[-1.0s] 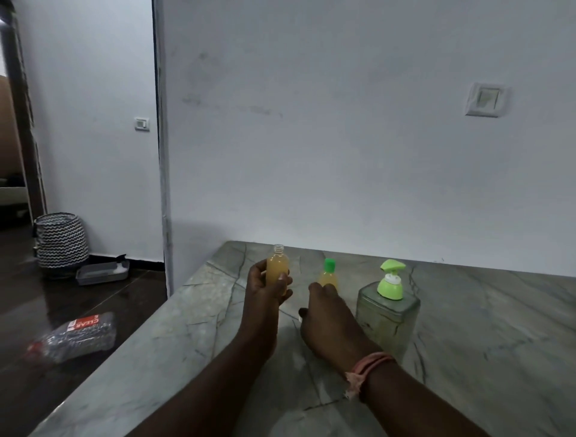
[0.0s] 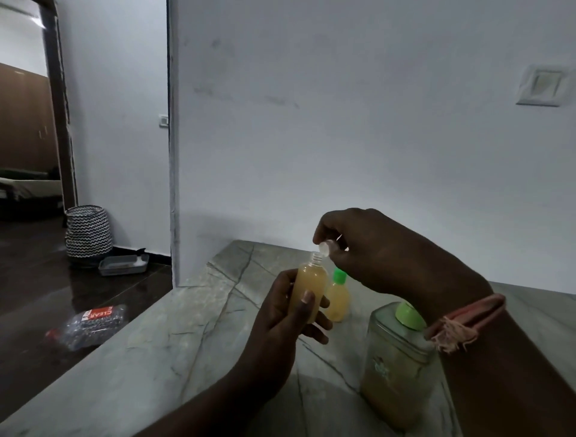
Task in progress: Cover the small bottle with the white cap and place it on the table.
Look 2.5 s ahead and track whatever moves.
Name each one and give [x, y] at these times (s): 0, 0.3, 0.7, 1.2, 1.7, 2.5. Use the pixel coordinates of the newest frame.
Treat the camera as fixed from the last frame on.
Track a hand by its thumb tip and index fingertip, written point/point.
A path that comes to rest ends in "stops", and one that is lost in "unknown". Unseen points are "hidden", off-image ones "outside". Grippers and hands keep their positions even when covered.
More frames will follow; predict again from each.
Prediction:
small white bottle cap: [327, 248] [324, 255] [323, 264] [324, 261] [326, 264] hidden
left hand: [313, 293]/[315, 274] [313, 293]/[321, 277] [313, 297]/[326, 279] [318, 293]/[326, 278] [317, 293]/[329, 280] [306, 288]/[297, 264]
right hand: [326, 245]/[311, 240] [321, 257]/[299, 251] [304, 250]/[331, 269] [310, 247]/[332, 264] [309, 246]/[313, 253] [300, 256]/[303, 255]

